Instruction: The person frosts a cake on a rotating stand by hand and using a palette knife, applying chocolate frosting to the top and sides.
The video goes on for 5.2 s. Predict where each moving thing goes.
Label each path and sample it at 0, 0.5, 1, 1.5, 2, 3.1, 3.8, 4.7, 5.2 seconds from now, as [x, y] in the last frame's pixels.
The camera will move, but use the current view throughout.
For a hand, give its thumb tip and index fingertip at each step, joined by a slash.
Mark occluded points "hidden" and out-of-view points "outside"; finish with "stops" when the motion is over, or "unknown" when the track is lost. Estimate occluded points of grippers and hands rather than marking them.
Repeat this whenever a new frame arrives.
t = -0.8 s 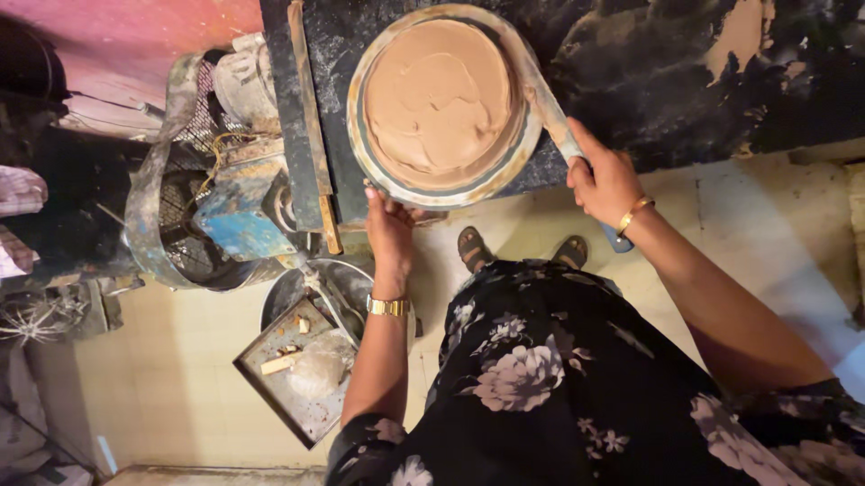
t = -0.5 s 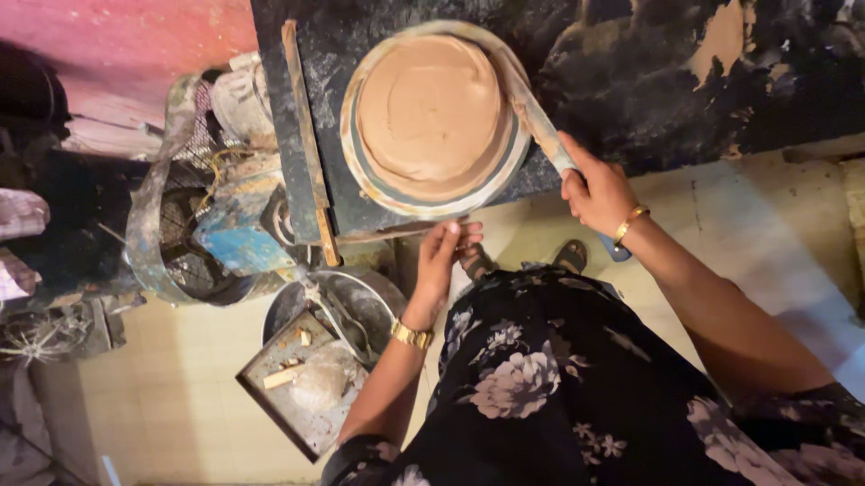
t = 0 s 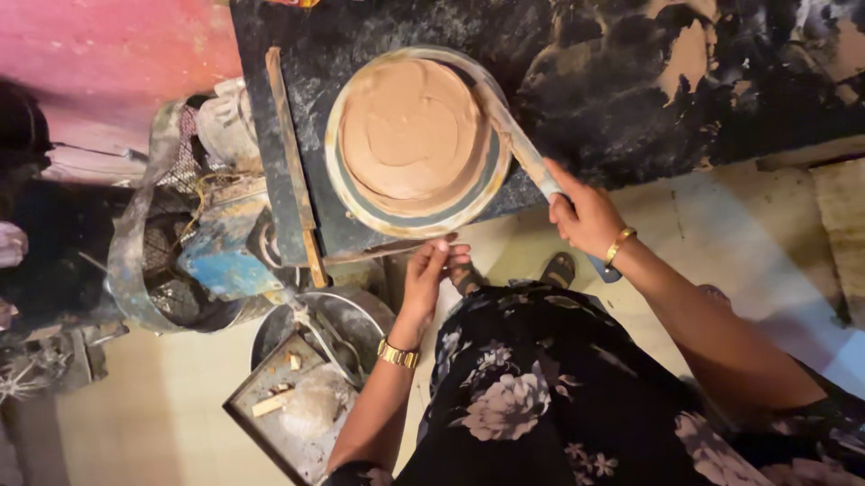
round turntable with chocolate-frosted cake: [418, 140] [427, 132] [401, 135] [415, 131] [425, 138] [432, 143] [443, 148] [429, 147] [429, 147]
palette knife with blue handle: [541, 175] [590, 230] [577, 147] [620, 144] [583, 162] [610, 157] [543, 121] [369, 169] [395, 159]
left hand: [431, 235]/[450, 243] [388, 224]/[408, 227] [431, 233]/[449, 229] [371, 227]/[389, 227] [406, 233]/[418, 232] [394, 232]/[408, 231] [374, 204]/[389, 198] [382, 224]/[423, 193] [398, 232]/[450, 208]
right hand: [558, 197]/[549, 156] [610, 252]/[597, 221] [589, 169]/[590, 138] [625, 168]/[613, 164] [598, 199]/[587, 177] [611, 200]/[613, 172] [604, 120]/[570, 111] [395, 166]/[358, 165] [428, 149]/[383, 146]

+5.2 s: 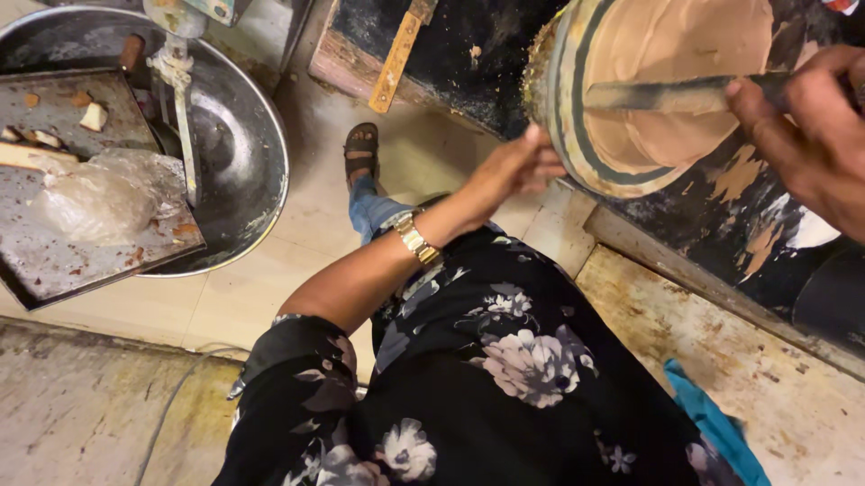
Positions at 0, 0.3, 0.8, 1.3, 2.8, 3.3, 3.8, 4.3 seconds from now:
round turntable with chocolate-frosted cake: [657, 84] [663, 83] [664, 81] [662, 84] [659, 89] [650, 85] [616, 58] [618, 13]
palette knife with blue handle: [723, 93] [731, 97] [729, 100] [727, 109] [731, 126] [732, 144] [789, 186] [610, 227]
left hand: [529, 129]/[562, 141] [483, 45]/[525, 32] [477, 41]/[525, 26] [464, 43]/[523, 28] [478, 35]/[531, 31] [480, 59]/[529, 59] [471, 59]/[508, 70] [484, 91]/[502, 103]
right hand: [798, 136]/[749, 74] [789, 129]/[764, 81] [788, 132]/[762, 93] [788, 149]/[756, 109] [772, 159]/[744, 115] [781, 184]/[740, 125] [754, 321]/[763, 276] [600, 242]/[629, 210]

